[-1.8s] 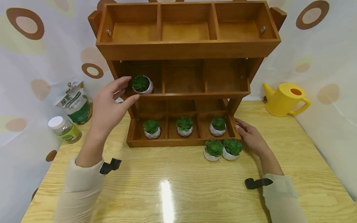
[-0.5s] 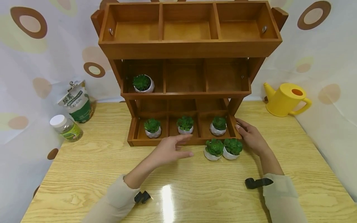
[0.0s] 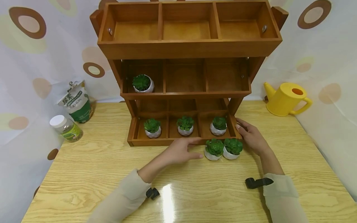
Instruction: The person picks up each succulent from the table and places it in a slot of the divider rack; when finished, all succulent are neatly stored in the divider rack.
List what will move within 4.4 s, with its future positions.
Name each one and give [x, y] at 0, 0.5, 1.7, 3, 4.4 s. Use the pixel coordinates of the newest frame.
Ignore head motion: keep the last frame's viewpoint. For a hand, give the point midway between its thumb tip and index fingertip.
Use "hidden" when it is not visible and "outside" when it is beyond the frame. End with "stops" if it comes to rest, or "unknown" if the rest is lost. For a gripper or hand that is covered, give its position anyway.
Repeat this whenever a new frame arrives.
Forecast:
green succulent in white pot: [214, 150] [214, 150] [215, 150] [215, 149] [191, 118]
left hand: [206, 145] [210, 146] [218, 148] [218, 147] [196, 118]

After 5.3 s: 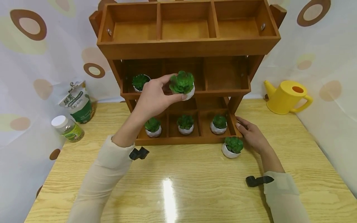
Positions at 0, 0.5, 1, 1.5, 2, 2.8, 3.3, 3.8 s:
green succulent in white pot: [182, 85] [186, 75] [188, 74] [190, 78] [189, 80] stops
left hand: [188, 88] [191, 78] [193, 76] [194, 81] [193, 80] [197, 92] [206, 118] [215, 139]

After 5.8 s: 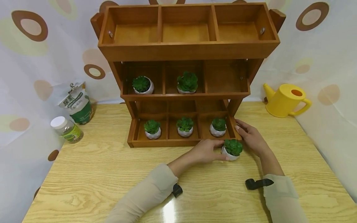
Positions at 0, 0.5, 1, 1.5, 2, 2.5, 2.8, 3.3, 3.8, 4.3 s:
green succulent in white pot: [233, 149] [234, 150] [235, 150] [236, 152] [234, 153] [231, 145] [230, 135] [229, 122] [231, 102] [235, 83]
left hand: [229, 147] [232, 147] [235, 148] [235, 148] [233, 149] [230, 142] [227, 133] [226, 120] [229, 103] [233, 85]

